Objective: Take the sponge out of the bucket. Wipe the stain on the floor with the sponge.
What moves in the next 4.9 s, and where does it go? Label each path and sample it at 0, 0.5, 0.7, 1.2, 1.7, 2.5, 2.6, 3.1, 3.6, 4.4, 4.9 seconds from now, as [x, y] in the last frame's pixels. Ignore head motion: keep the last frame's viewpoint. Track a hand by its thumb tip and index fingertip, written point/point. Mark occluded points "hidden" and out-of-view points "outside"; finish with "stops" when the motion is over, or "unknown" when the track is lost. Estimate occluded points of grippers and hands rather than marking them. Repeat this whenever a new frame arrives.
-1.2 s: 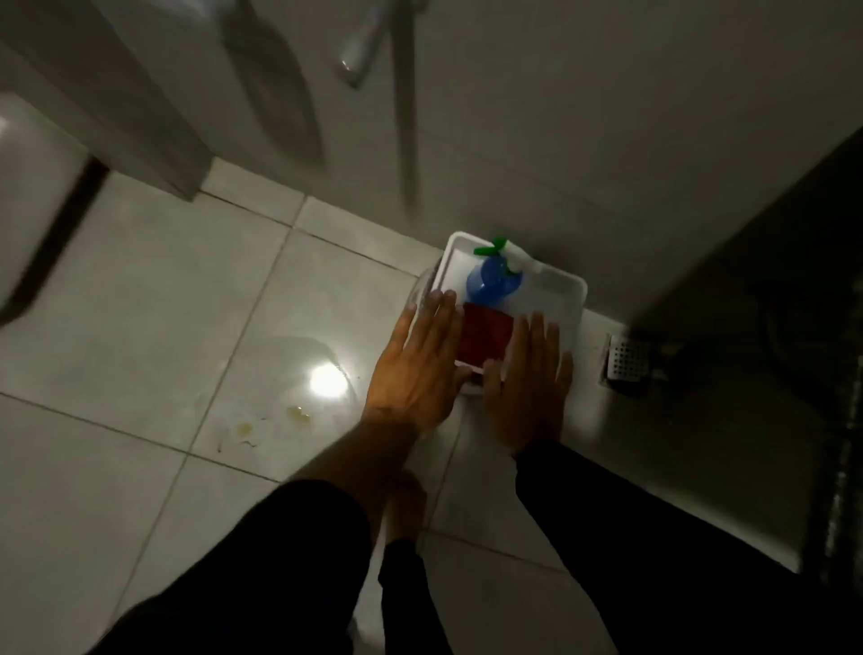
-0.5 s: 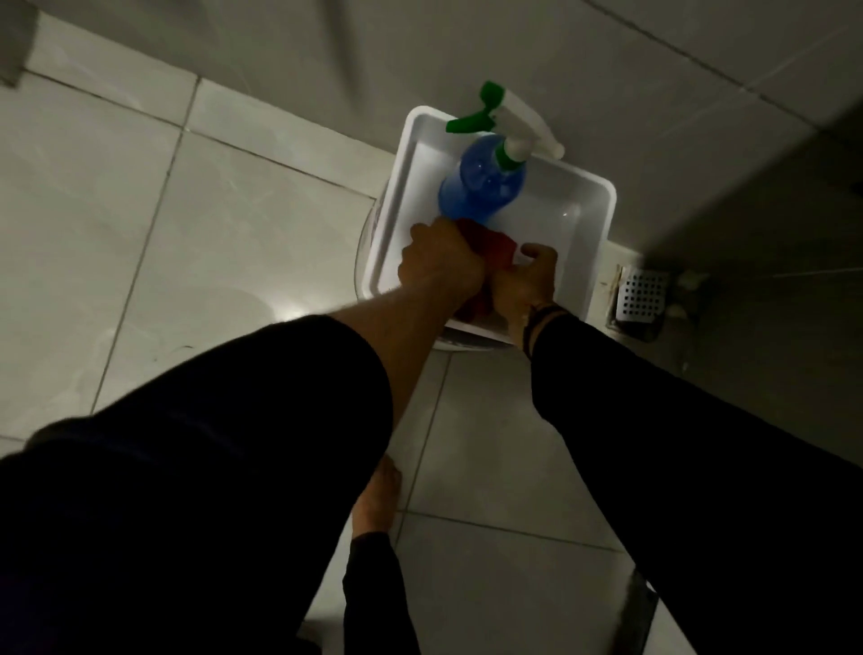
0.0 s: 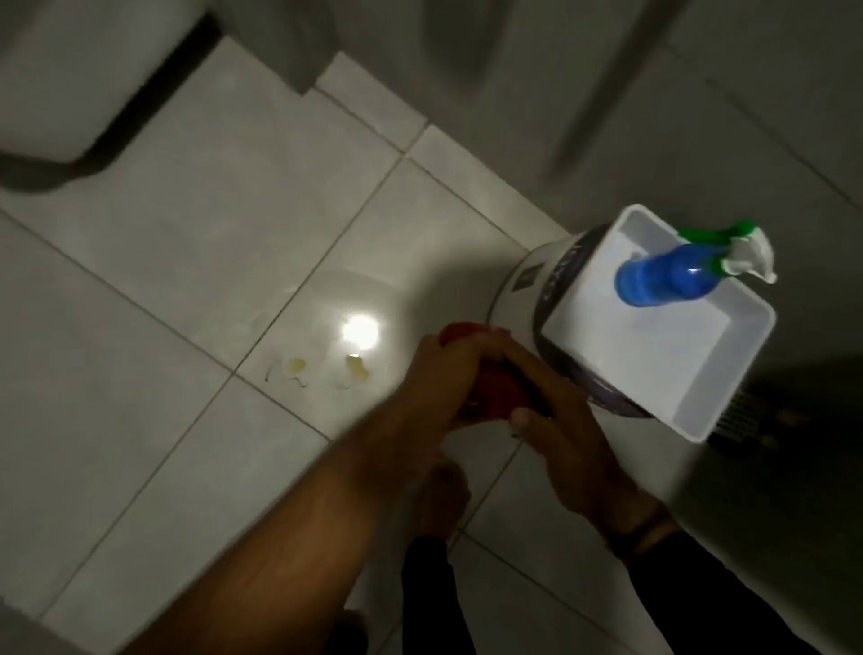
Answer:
red sponge cloth: [488, 378] [314, 367] [287, 319] [230, 354] [260, 362] [350, 338] [317, 318] [285, 312] [234, 356] [241, 334] [324, 317]
left hand: [504, 346]/[517, 340] [253, 409]/[252, 411] [239, 407]/[210, 392] stops
right hand: [494, 407]/[484, 340] [312, 363]/[307, 345] [300, 334]/[277, 297] [234, 376]/[219, 341] [272, 397]/[255, 366] [342, 345]/[347, 311] [317, 334]/[318, 300] [294, 342]/[290, 308] [243, 375]/[229, 346] [243, 346]/[238, 313] [315, 331]/[320, 298]

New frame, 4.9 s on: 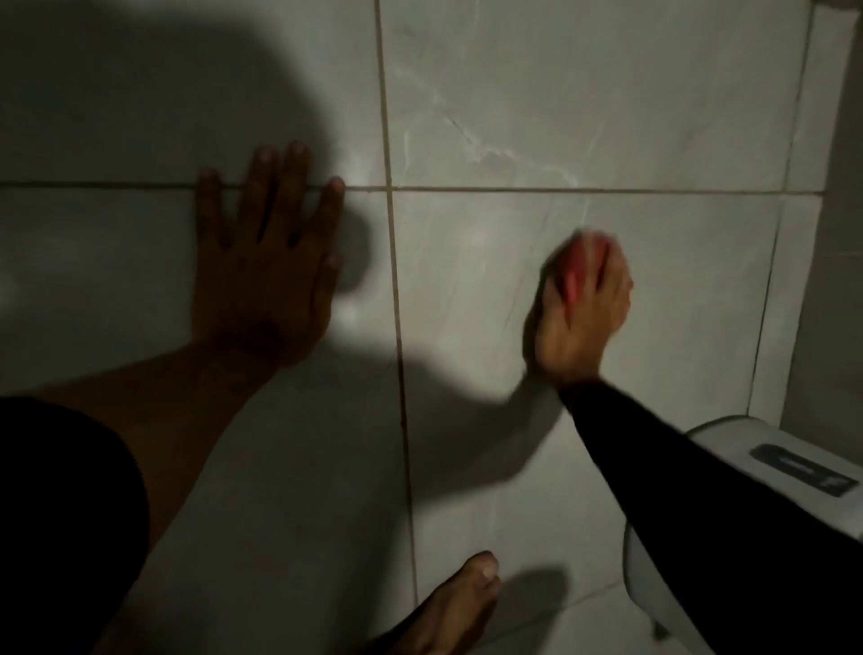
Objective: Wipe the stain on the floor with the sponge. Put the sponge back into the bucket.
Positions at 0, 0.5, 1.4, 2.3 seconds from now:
red sponge cloth: [584, 269] [551, 385] [432, 277] outside
left hand: [327, 253]/[320, 170] [327, 252]/[320, 174] [323, 256]/[322, 177] outside
right hand: [543, 267]/[584, 234] [519, 399]/[547, 356] [404, 320]/[416, 266] outside

